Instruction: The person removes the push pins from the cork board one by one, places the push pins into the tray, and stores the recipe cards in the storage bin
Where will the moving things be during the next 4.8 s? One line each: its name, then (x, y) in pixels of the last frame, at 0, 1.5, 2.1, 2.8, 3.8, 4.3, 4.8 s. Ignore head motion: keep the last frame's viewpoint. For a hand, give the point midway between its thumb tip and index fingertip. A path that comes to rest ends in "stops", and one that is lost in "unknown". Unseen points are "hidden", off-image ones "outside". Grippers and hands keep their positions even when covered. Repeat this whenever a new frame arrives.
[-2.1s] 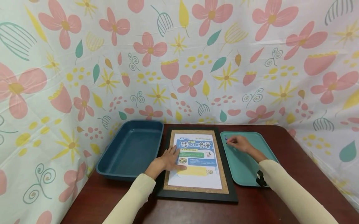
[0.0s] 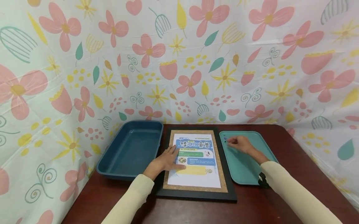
printed recipe card: (194, 159) (194, 159) (194, 159) (194, 157) (170, 142) (134, 141) (132, 144)
left hand: (188, 157) (182, 159) (181, 158) (177, 150) (153, 138) (117, 137) (117, 140)
right hand: (233, 143) (220, 155) stops

